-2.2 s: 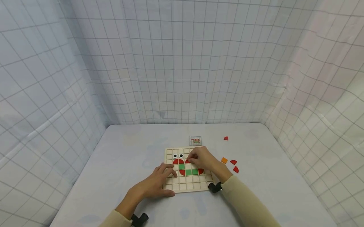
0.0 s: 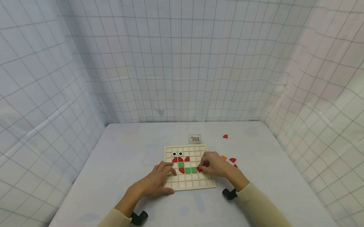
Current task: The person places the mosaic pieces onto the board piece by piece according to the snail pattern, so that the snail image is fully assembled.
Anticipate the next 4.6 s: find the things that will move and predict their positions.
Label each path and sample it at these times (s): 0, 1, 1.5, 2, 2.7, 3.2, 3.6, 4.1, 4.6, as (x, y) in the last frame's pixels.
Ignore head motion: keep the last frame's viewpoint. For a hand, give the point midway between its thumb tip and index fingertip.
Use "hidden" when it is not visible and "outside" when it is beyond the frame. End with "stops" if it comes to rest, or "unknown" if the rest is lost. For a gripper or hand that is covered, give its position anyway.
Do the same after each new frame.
red quarter-circle tile: (233, 160) (233, 160) hidden hidden (232, 158) (231, 158) (223, 155) (204, 158) (189, 164)
right hand: (194, 169) (196, 170) (204, 160) (217, 157) (226, 161) (224, 159) (218, 156) (200, 159) (184, 165)

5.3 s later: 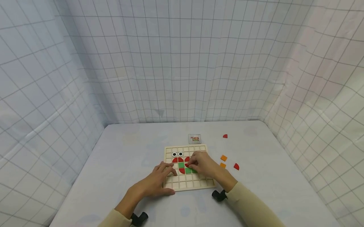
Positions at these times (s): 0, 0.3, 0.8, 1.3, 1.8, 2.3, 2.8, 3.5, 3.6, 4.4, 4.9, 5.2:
orange square tile: (224, 158) (224, 158) (224, 158) (224, 158) (224, 158) (224, 158) (224, 157) (223, 158) (223, 158) (208, 157) (197, 160) (194, 160)
right hand: (182, 166) (182, 166) (182, 165) (182, 165) (191, 161) (212, 155) (217, 159) (216, 159) (216, 159) (201, 158) (191, 161) (188, 162)

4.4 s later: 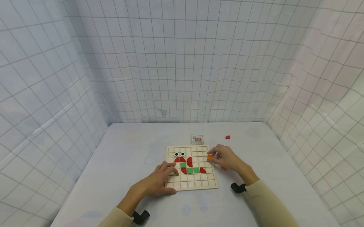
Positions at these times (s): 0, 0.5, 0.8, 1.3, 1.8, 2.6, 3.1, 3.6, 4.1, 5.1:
orange square tile: (210, 158) (199, 160) (196, 160) stops
orange square tile: (224, 168) hidden hidden hidden hidden hidden hidden (224, 166) (222, 166) (199, 166)
right hand: (203, 158) (193, 161) (191, 162) (190, 160) (190, 160) (195, 159) (212, 164) (216, 166) (215, 166) (193, 167)

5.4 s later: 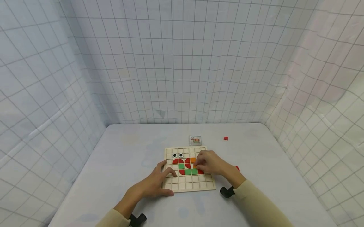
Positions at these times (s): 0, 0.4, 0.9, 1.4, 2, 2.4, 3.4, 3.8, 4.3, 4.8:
red quarter-circle tile: (226, 138) (226, 138) (226, 138) (226, 138) (226, 139) (225, 143) (208, 156) (199, 159) stops
right hand: (190, 167) (188, 167) (189, 166) (206, 149) (217, 142) (218, 145) (202, 155) (193, 158) stops

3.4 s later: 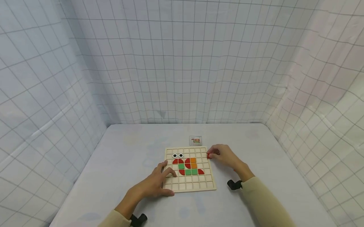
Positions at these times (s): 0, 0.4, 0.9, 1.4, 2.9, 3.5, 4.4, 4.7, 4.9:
red quarter-circle tile: (209, 156) (199, 159) stops
red quarter-circle tile: (237, 169) (237, 169) (237, 169) hidden (236, 169) (235, 169) (218, 164) (208, 163) (203, 165)
right hand: (202, 155) (193, 158) (193, 160) (193, 160) (230, 170) (229, 171) (211, 167) (201, 167) (197, 168)

